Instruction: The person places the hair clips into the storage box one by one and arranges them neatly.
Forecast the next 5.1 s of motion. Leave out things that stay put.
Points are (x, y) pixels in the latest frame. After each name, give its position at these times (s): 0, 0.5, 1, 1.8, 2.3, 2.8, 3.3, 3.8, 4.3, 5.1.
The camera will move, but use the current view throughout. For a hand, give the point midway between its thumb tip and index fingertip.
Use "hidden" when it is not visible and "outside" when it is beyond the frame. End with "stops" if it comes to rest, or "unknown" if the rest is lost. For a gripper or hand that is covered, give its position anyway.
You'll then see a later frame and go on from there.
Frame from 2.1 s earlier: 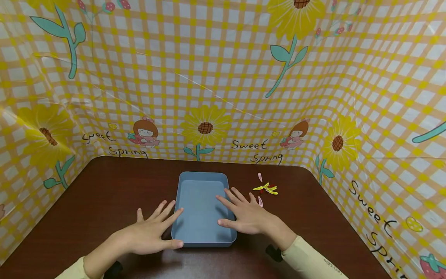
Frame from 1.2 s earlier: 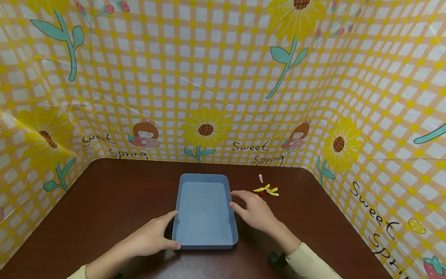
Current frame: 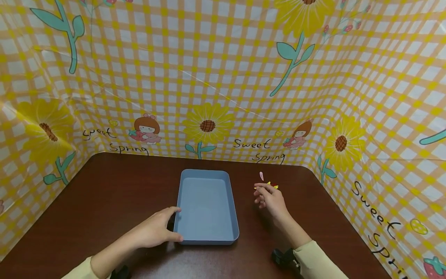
right hand: (267, 185) (275, 188) (278, 194) (273, 200) (272, 200) stops

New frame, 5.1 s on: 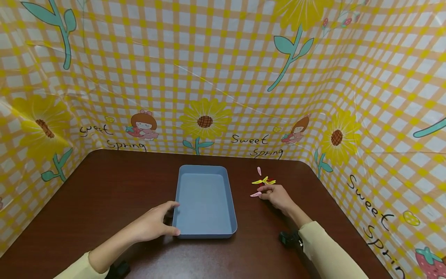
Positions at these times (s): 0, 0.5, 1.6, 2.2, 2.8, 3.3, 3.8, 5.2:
pink hair clip: (256, 195) (256, 194) (255, 195) (255, 195) (256, 194) (241, 178) (223, 169) (195, 170)
right hand: (269, 192) (269, 193) (269, 193) (269, 194) (269, 192) (255, 177) (238, 168) (211, 170)

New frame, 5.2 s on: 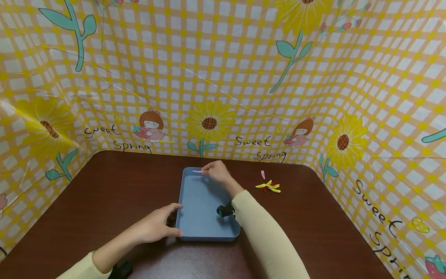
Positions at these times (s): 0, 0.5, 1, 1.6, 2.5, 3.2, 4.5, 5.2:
right hand: (214, 172) (209, 175) (207, 177) (207, 177) (207, 177) (210, 173) (241, 167) (257, 170)

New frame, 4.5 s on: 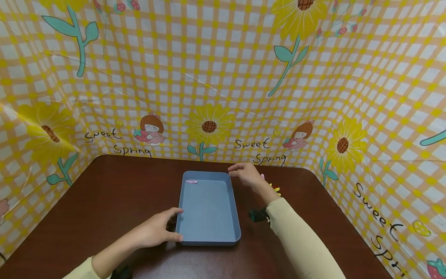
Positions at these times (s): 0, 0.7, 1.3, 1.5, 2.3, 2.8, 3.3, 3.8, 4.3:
right hand: (241, 170) (257, 173) (266, 177) (269, 179) (274, 186) (275, 187) stops

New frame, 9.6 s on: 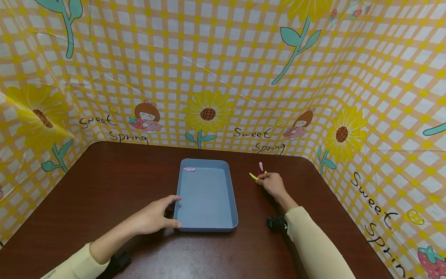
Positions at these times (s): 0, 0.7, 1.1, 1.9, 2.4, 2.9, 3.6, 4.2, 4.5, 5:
yellow hair clip: (254, 177) (254, 178) (253, 179) (242, 171) (228, 164) (216, 160) (203, 164) (195, 168) (190, 169) (189, 171)
right hand: (268, 178) (269, 179) (269, 179) (257, 170) (244, 165) (232, 161) (220, 164) (211, 168) (208, 169) (206, 171)

